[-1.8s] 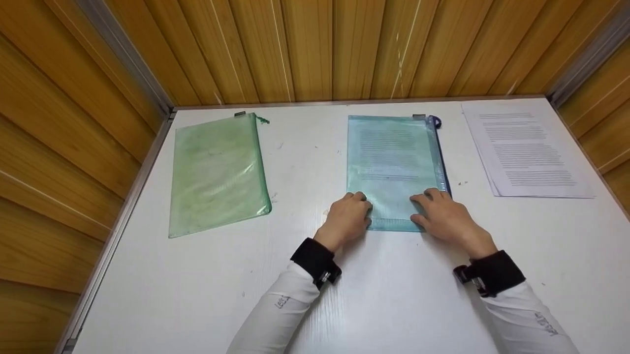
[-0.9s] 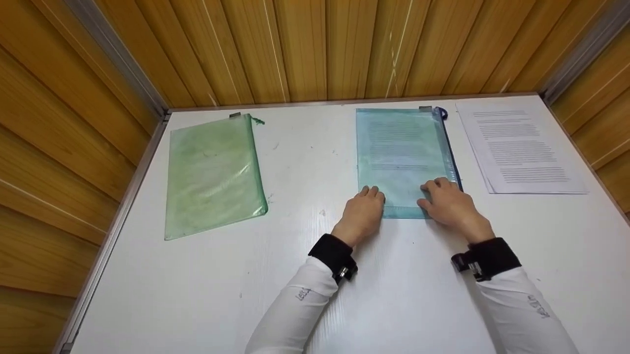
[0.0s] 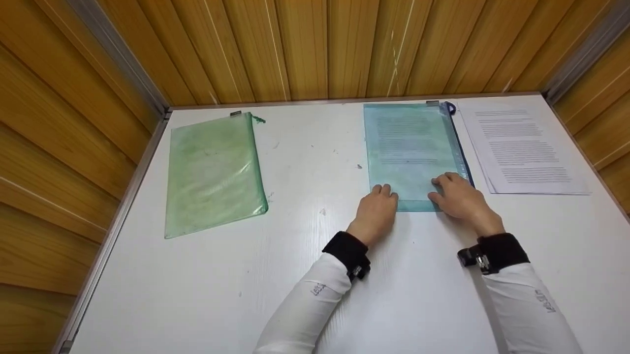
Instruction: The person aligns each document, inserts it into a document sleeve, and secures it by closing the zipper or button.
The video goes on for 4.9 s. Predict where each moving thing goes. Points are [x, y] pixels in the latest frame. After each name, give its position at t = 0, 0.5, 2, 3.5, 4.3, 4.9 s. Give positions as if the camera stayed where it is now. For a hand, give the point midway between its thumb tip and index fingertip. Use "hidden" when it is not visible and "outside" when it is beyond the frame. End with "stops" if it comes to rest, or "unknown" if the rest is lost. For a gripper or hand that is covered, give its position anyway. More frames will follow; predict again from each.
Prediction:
green zippered document sleeve: [215, 172] [215, 172] [215, 172] [215, 170] [231, 169] [260, 172]
left hand: [394, 206] [397, 203] [296, 203] [235, 216] [257, 206] [295, 201]
right hand: [438, 191] [440, 190] [413, 190] [398, 196] [390, 192] [375, 188]

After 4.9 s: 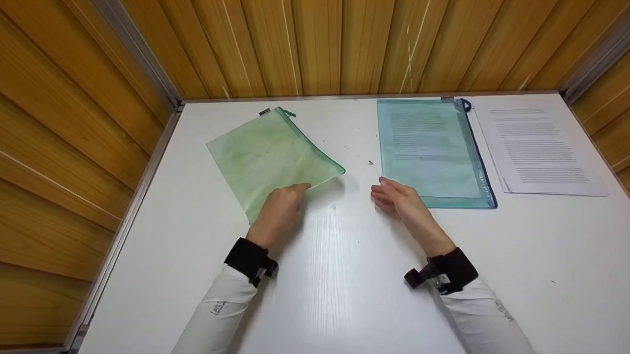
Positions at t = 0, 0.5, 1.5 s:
green zippered document sleeve: [272, 165] [292, 165] hidden
left hand: [306, 196] [327, 200] unknown

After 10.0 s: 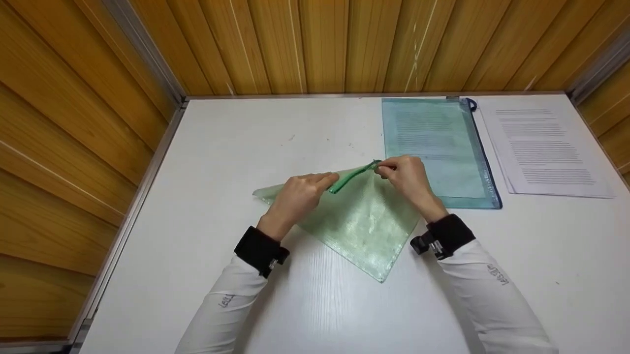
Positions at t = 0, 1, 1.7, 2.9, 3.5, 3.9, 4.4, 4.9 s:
green zippered document sleeve: [349, 211] [349, 210] [347, 210] [346, 212] [347, 210] [346, 206] [345, 192] [346, 162]
left hand: [333, 184] [306, 174] [295, 169] [303, 167] [306, 161] [299, 151] [295, 161] [316, 182]
right hand: [382, 171] [419, 174] [435, 182] [397, 178] [389, 193] [388, 191] [389, 188] [388, 181]

